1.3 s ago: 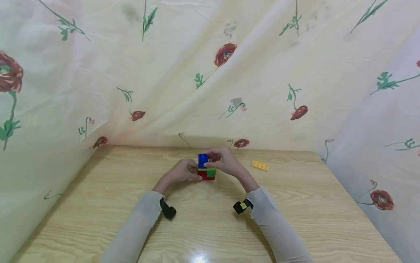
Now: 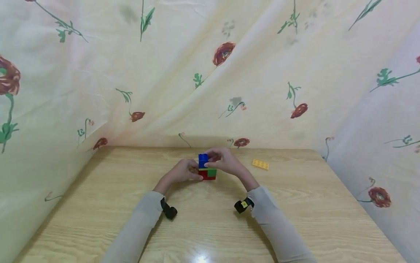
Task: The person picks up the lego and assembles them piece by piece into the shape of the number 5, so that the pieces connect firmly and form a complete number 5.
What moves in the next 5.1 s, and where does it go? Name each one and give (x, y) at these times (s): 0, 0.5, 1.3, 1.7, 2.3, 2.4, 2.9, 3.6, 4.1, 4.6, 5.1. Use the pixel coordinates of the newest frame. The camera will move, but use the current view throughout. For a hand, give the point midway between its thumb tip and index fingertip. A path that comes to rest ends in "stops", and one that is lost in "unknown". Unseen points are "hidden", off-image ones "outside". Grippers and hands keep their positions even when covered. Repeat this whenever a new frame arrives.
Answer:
right hand: (211, 160) (211, 160) (211, 160) (211, 161) (211, 161) (212, 161) (211, 160) (229, 149) (254, 152) (262, 158) (264, 163)

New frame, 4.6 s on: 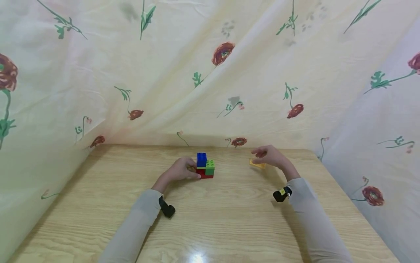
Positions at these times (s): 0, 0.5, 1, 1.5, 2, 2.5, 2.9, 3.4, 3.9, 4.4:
yellow lego plate: (257, 164) (256, 163) (253, 166) (225, 152) (209, 152) stops
right hand: (259, 157) (261, 162) (256, 165) (228, 155) (211, 153) stops

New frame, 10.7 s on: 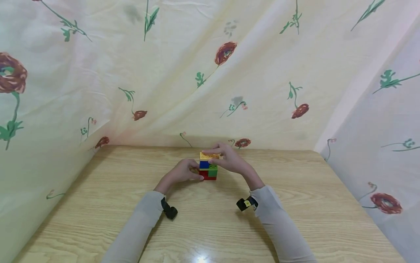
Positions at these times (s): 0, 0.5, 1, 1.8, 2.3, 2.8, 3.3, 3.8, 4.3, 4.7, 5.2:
right hand: (213, 158) (214, 158) (213, 158) (213, 157) (213, 158) (213, 157) (216, 156) (220, 156) stops

